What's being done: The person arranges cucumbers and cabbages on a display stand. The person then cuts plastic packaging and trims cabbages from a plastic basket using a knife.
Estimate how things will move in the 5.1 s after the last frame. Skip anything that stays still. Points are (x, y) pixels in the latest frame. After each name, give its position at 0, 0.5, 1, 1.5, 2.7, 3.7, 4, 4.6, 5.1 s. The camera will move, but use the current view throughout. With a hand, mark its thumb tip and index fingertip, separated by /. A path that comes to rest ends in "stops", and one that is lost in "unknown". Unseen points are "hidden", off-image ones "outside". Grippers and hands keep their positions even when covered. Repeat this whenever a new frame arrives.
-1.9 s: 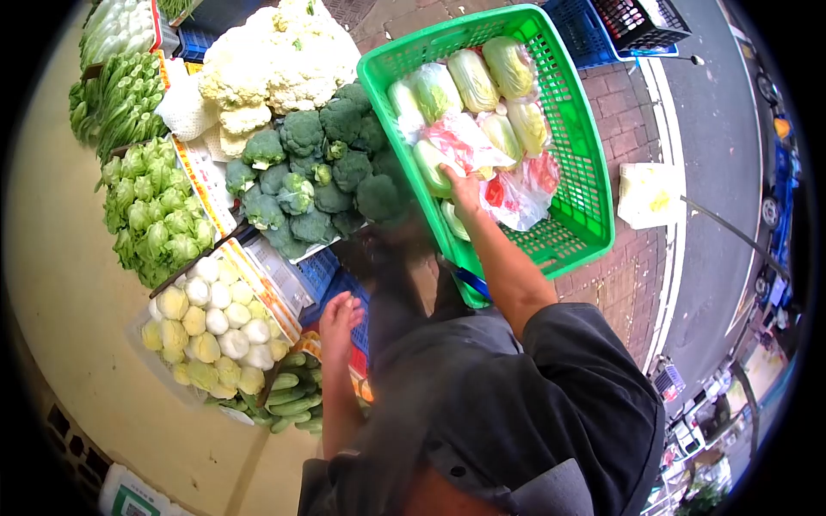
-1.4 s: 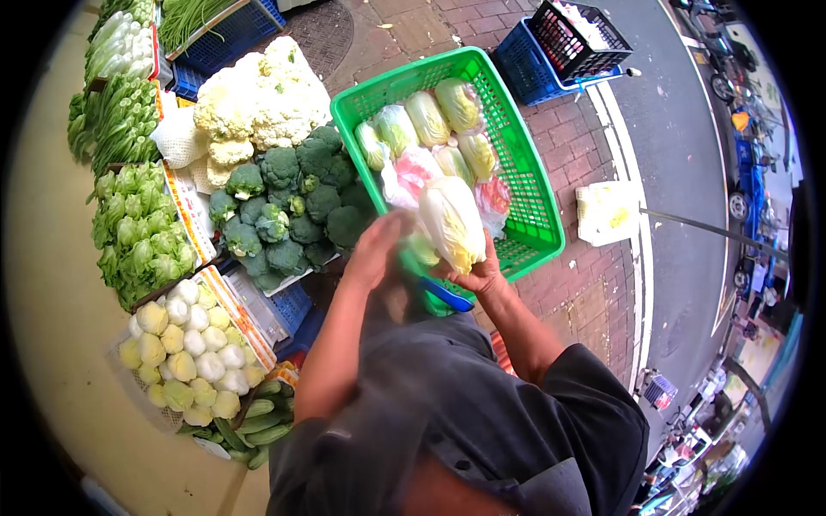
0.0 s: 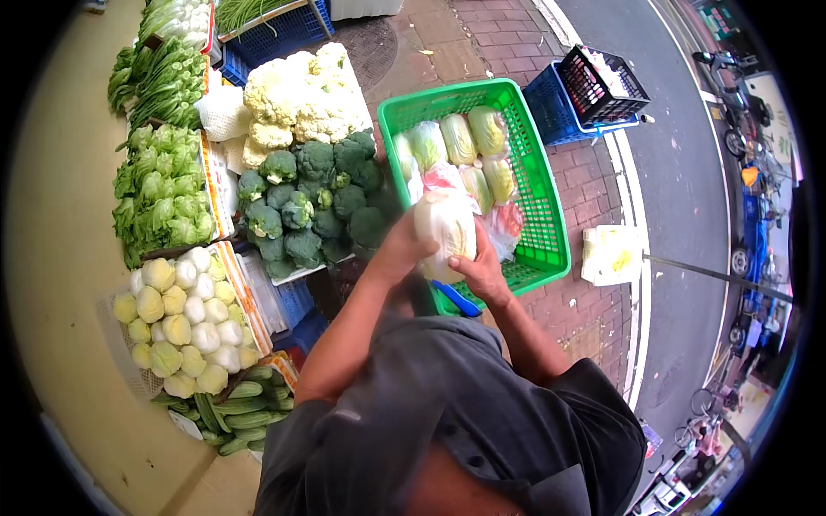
pale napa cabbage: (445, 233) (415, 255) (406, 254) (419, 272) (437, 257) (464, 273) (481, 276) (466, 260) (446, 253)
blue-handled knife: (453, 297) (465, 279) (479, 257) (451, 267) (469, 249) (492, 275) (501, 284) (509, 276) (482, 253)
left hand: (440, 233)/(440, 201) (403, 235)/(415, 219) (417, 261)/(399, 222) (427, 284)/(421, 242) (445, 267)/(446, 235) (470, 280)/(480, 259) (487, 285)/(493, 258) (475, 259)/(475, 236) (433, 221)/(450, 222)
right hand: (452, 260)/(457, 213) (436, 298)/(442, 281) (474, 266)/(472, 250) (462, 274)/(457, 262) (468, 255)/(466, 247) (492, 278)/(489, 255) (500, 284)/(499, 272) (496, 275)/(496, 268) (467, 254)/(462, 241)

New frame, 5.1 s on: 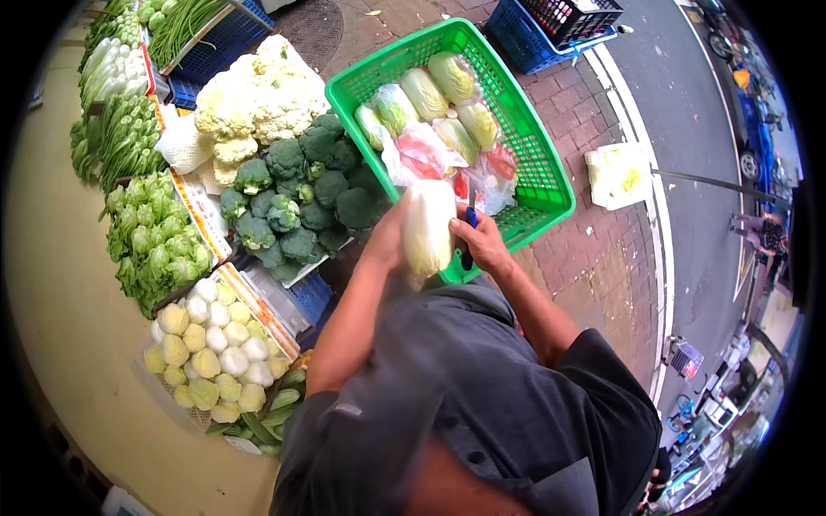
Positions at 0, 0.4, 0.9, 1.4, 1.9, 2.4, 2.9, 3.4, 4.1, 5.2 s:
pale napa cabbage: (429, 228) (425, 236) (409, 235) (397, 235) (378, 242) (376, 261) (374, 245) (393, 233) (349, 259) (224, 413)
blue-handled knife: (471, 215) (466, 219) (454, 229) (445, 225) (432, 228) (483, 208) (615, 246) (486, 219) (386, 252) hidden
loose cabbage leaf: hidden hidden hidden hidden hidden (452, 236) (586, 215) hidden hidden hidden
left hand: (404, 200)/(427, 192) (400, 214)/(417, 201) (389, 224)/(404, 202) (377, 224)/(385, 204) (319, 226)/(369, 206) (360, 250)/(385, 224) (349, 215)/(379, 210) (355, 208)/(385, 196) (310, 258)/(330, 236) (221, 415)/(228, 407)
right hand: (452, 223)/(445, 209) (447, 224)/(439, 215) (433, 238)/(433, 232) (425, 234)/(424, 231) (410, 242)/(411, 239) (467, 225)/(468, 226) (610, 221)/(606, 223) (470, 225)/(471, 206) (372, 265)/(368, 252) (364, 253)/(348, 250)

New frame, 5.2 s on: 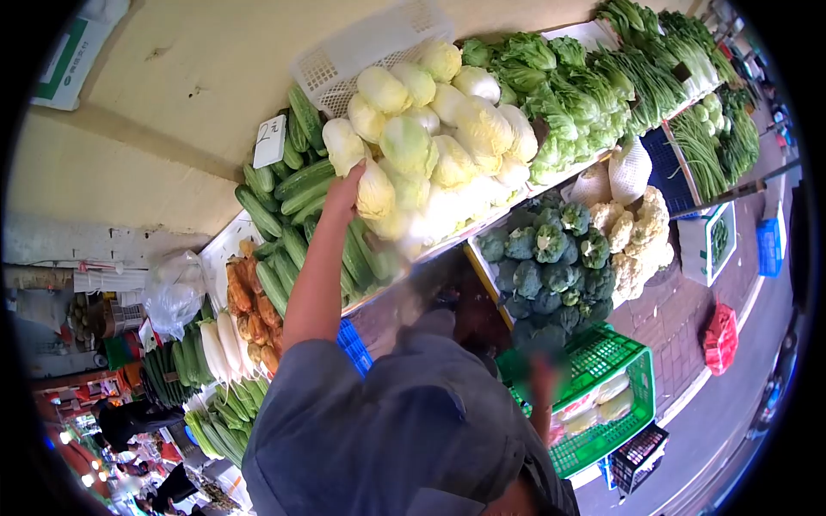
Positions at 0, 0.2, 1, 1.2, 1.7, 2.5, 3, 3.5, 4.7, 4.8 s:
blue-handled knife: hidden hidden hidden hidden (550, 432) (539, 455) (595, 435) (607, 399) stops
left hand: (363, 163)/(366, 169) (359, 164)/(358, 169) (347, 172)/(345, 174) (350, 174)/(330, 175) (561, 339)/(562, 314) (583, 384)/(583, 364) (572, 440)/(575, 431) (597, 410)/(594, 401) stops
right hand: (533, 367)/(536, 353) (530, 367)/(531, 351) (518, 354)/(515, 349) (522, 364)/(521, 361) (555, 422)/(553, 419) (545, 445)/(540, 441) (595, 431)/(587, 419) (552, 443)/(550, 437) (553, 423)/(546, 426) (546, 426)/(541, 428)

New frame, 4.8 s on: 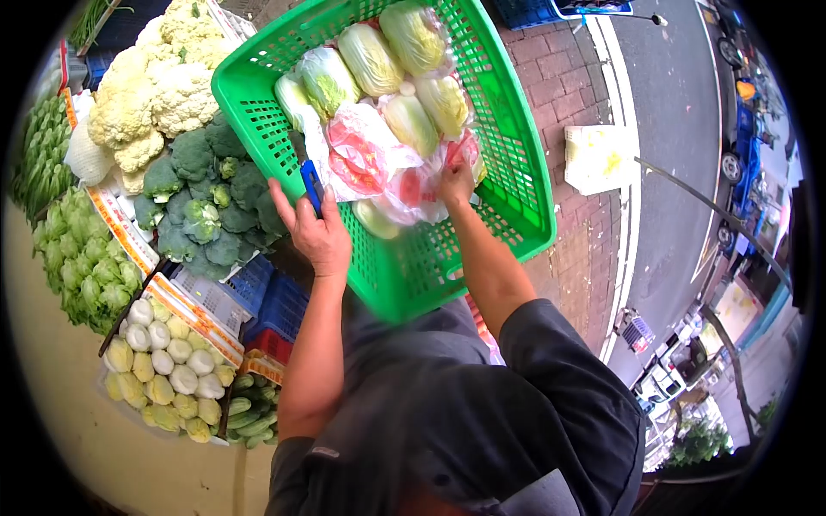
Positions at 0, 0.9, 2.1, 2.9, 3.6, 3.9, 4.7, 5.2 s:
right hand: (445, 167)/(451, 171) (401, 88)/(404, 85) (537, 162)/(523, 158) (449, 174)/(451, 158) (411, 172)/(410, 166) (437, 119)/(449, 107) (416, 44)/(451, 61) (416, 33)/(448, 52)

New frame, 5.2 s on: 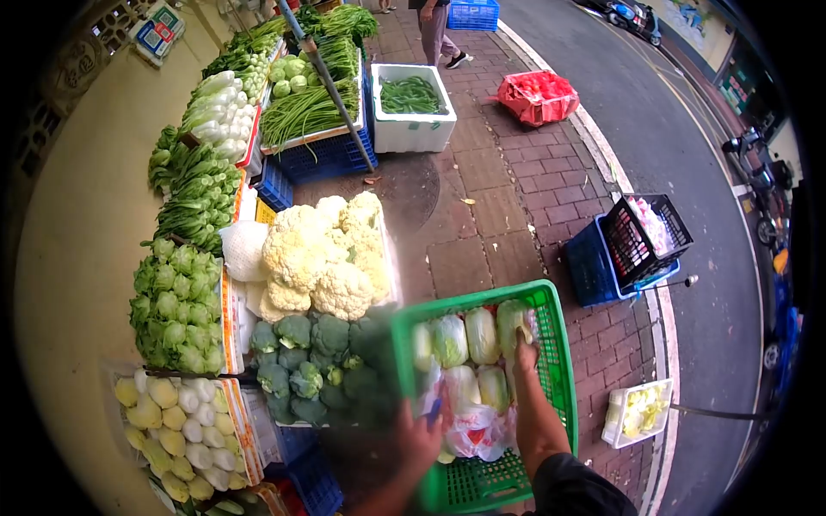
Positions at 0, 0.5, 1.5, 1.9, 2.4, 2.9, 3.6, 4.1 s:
blue-handled knife: (434, 405) (434, 410) (435, 411) (440, 434) (458, 451) (475, 472) (459, 489) (540, 470)
yellow-green napa cabbage: (515, 325) (511, 327) (515, 431) (483, 462) (479, 486) (471, 511) outside (525, 509)
clear plastic bag with red print: (529, 321) (526, 324) (529, 430) (497, 467) (526, 480) (546, 503) (634, 510) (645, 489)
left hand: (440, 421)/(426, 422) (440, 420)/(426, 421) (448, 429)/(440, 425) (450, 463)/(465, 438) (471, 467)/(488, 459) (473, 490)/(498, 482) (433, 508)/(469, 503) (519, 496)/(545, 490)
right hand: (518, 327)/(534, 340) (514, 329)/(521, 325) (514, 454)/(535, 425) (478, 501)/(511, 475) (560, 469)/(548, 470) (584, 484)/(575, 483) outside/(657, 508) (665, 487)/(663, 482)

